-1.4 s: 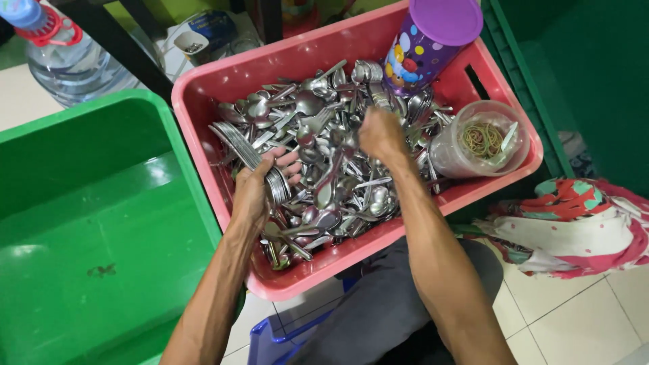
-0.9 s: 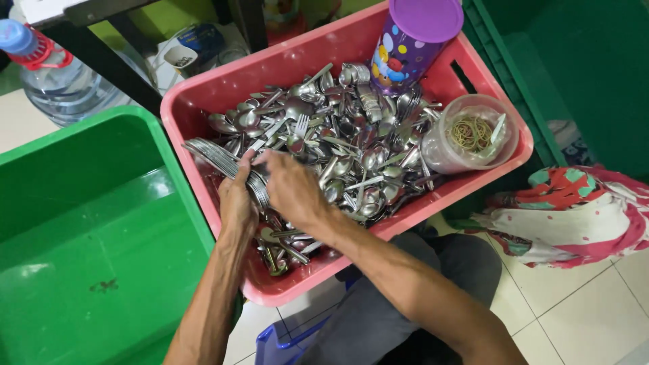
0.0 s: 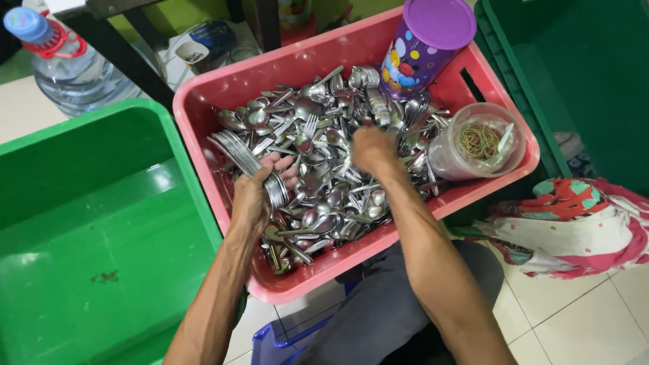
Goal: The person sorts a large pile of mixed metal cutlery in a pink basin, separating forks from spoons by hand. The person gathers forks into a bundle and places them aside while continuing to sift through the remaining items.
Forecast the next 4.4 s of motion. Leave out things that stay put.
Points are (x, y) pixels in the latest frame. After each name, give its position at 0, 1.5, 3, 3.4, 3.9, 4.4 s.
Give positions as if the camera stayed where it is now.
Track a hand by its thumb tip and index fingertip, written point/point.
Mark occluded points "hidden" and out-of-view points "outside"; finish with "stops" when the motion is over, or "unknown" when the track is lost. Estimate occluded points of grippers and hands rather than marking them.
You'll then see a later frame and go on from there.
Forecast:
bundle of metal spoons: (250, 165) (255, 169) (295, 161) (254, 164) (252, 160) (254, 150)
left hand: (268, 163)/(276, 157) (271, 167)/(275, 158) (306, 178)/(312, 187) (269, 165)/(274, 157) (264, 157)/(275, 151) (266, 141)/(273, 135)
right hand: (360, 157)/(363, 155) (306, 154)/(304, 154) (336, 103)/(327, 119) (341, 186)/(341, 185) (349, 145)/(345, 141) (289, 164)/(289, 166)

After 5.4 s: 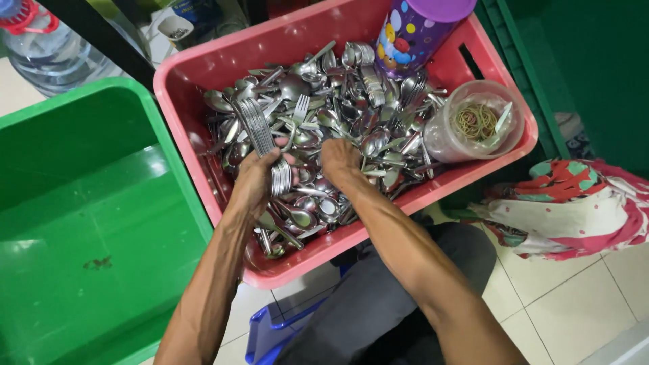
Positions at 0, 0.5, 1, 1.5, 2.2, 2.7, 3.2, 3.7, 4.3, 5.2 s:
bundle of metal spoons: (265, 144) (267, 143) (259, 135) (281, 136) (297, 148) (290, 145) (274, 139) (303, 148) (322, 163) (253, 130)
left hand: (276, 150)/(284, 143) (281, 150)/(289, 147) (277, 142)/(283, 137) (291, 151)/(286, 164) (307, 160)/(316, 161) (308, 150)/(311, 161) (289, 144)/(297, 158) (312, 157)/(316, 161) (328, 162)/(343, 179) (274, 129)/(284, 137)
right hand: (333, 164)/(331, 161) (321, 167)/(330, 167) (333, 124)/(323, 120) (315, 131)/(304, 132) (311, 110)/(308, 111) (314, 102)/(310, 111) (319, 98)/(309, 105) (297, 109)/(291, 111) (320, 73)/(325, 113) (285, 186)/(276, 128)

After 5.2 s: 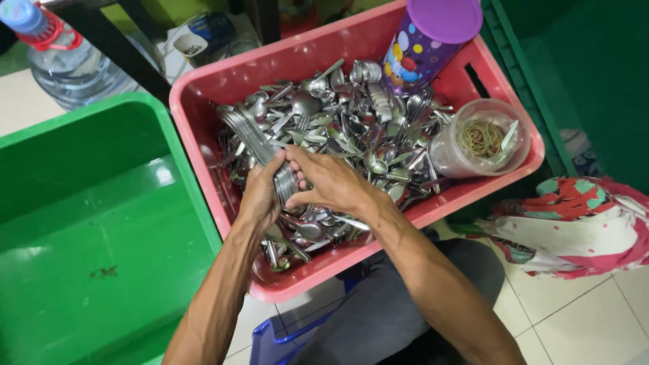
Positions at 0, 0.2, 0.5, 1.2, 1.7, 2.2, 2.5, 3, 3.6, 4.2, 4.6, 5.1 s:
bundle of metal spoons: (262, 152) (262, 151) (254, 154) (334, 185) (342, 171) (337, 183) (331, 173) (282, 169) (283, 172) (276, 165) (273, 164) (263, 165)
left hand: (282, 151)/(291, 158) (276, 147)/(288, 159) (271, 147)/(284, 161) (332, 182)/(350, 198) (344, 203)/(345, 207) (343, 188)/(343, 208) (338, 192)/(346, 207) (301, 173)/(311, 178) (299, 177)/(309, 182) (295, 170)/(306, 173) (287, 159)/(301, 156) (278, 161)/(285, 161)
right hand: (291, 208)/(284, 150) (286, 208)/(279, 142) (280, 210)/(274, 142) (345, 96)/(347, 134) (360, 91)/(353, 132) (338, 104)/(345, 141) (324, 113)/(320, 134) (360, 100)/(356, 99) (332, 87)/(338, 81) (328, 111)/(328, 108) (339, 123)/(336, 111) (298, 151)/(295, 156)

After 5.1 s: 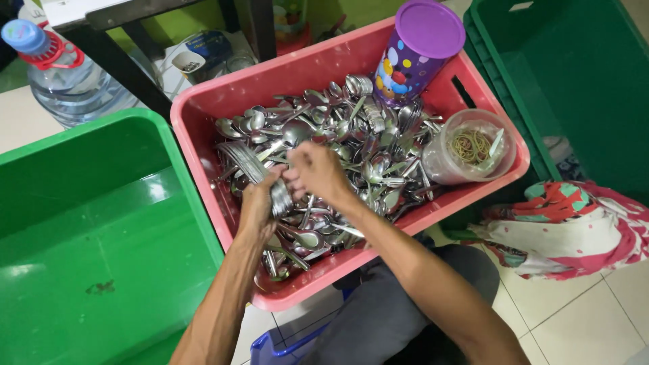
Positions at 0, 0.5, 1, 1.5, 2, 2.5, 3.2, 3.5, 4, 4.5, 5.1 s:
bundle of metal spoons: (260, 174) (257, 177) (251, 173) (251, 178) (254, 181) (247, 174) (313, 186) (321, 183) (308, 174) (311, 175) (305, 174)
left hand: (274, 171)/(281, 170) (273, 171)/(282, 169) (264, 171)/(266, 181) (270, 172)/(275, 170) (271, 173)/(277, 169) (264, 164)/(269, 163) (324, 194)/(329, 211) (329, 197)/(332, 211) (317, 193)/(324, 202) (321, 195)/(326, 204) (322, 198)/(323, 191)
right hand: (293, 160)/(290, 165) (310, 139)/(309, 136) (286, 187)/(270, 172) (325, 136)/(332, 131) (334, 137)/(336, 126) (287, 195)/(281, 173) (303, 113)/(311, 147) (321, 108)/(323, 143) (308, 147)/(309, 142) (305, 142)/(303, 128) (303, 138)/(298, 131)

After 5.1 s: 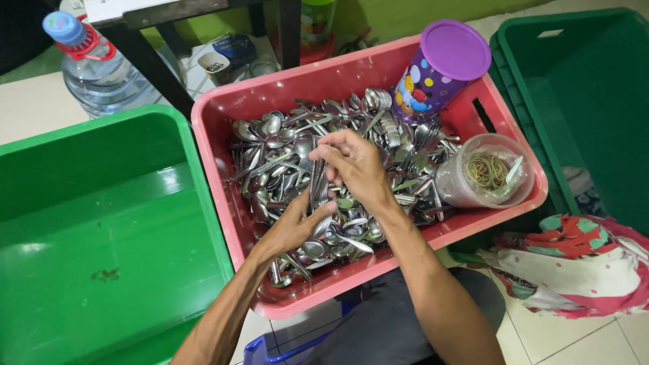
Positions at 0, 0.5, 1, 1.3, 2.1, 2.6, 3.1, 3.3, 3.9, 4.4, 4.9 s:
bundle of metal spoons: (319, 186) (301, 177) (316, 185) (323, 188) (340, 195) (336, 190) (326, 191) (313, 185) (319, 189) (330, 196) (340, 200)
left hand: (334, 211)/(336, 204) (318, 193)/(323, 193) (330, 201)/(331, 202) (335, 206)/(338, 211) (345, 220)/(348, 232) (344, 216)/(344, 226) (338, 214)/(337, 213) (319, 173)/(334, 185) (334, 203)/(342, 202) (341, 212)/(347, 224) (347, 224)/(348, 234)
right hand: (322, 150)/(317, 143) (339, 144)/(325, 144) (333, 143)/(324, 141) (336, 130)/(317, 140) (360, 116)/(342, 155) (340, 128)/(324, 154) (319, 147)/(318, 150) (322, 146)/(316, 158) (340, 139)/(329, 139) (341, 121)/(317, 147) (358, 117)/(344, 157)

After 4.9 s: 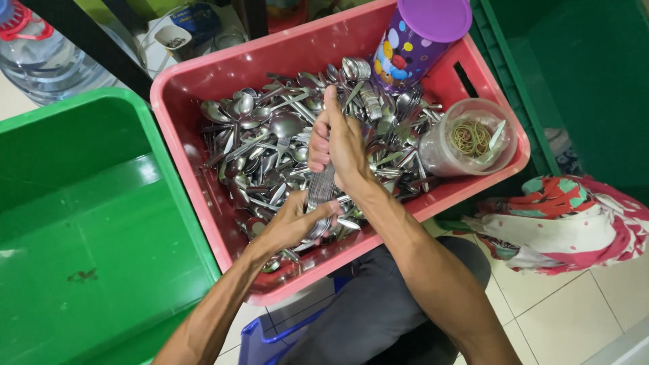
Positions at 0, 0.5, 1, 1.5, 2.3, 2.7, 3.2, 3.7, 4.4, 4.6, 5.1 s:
bundle of metal spoons: (322, 182) (324, 186) (300, 174) (297, 180) (300, 186) (301, 187) (302, 188) (303, 191) stops
left hand: (333, 207)/(335, 216) (334, 205)/(337, 212) (311, 200)/(317, 208) (310, 207)/(320, 206) (313, 215)/(322, 212) (313, 216)/(322, 214) (313, 217)/(322, 215) (314, 217)/(323, 217) (315, 216)/(320, 221) stops
right hand: (335, 91)/(323, 136) (328, 90)/(337, 137) (308, 156)/(309, 123) (326, 156)/(322, 131) (328, 160)/(325, 140) (326, 161)/(326, 145) (326, 161)/(323, 148) (324, 160)/(317, 150) (307, 167)/(309, 149) (311, 171)/(308, 152) (310, 166)/(308, 146)

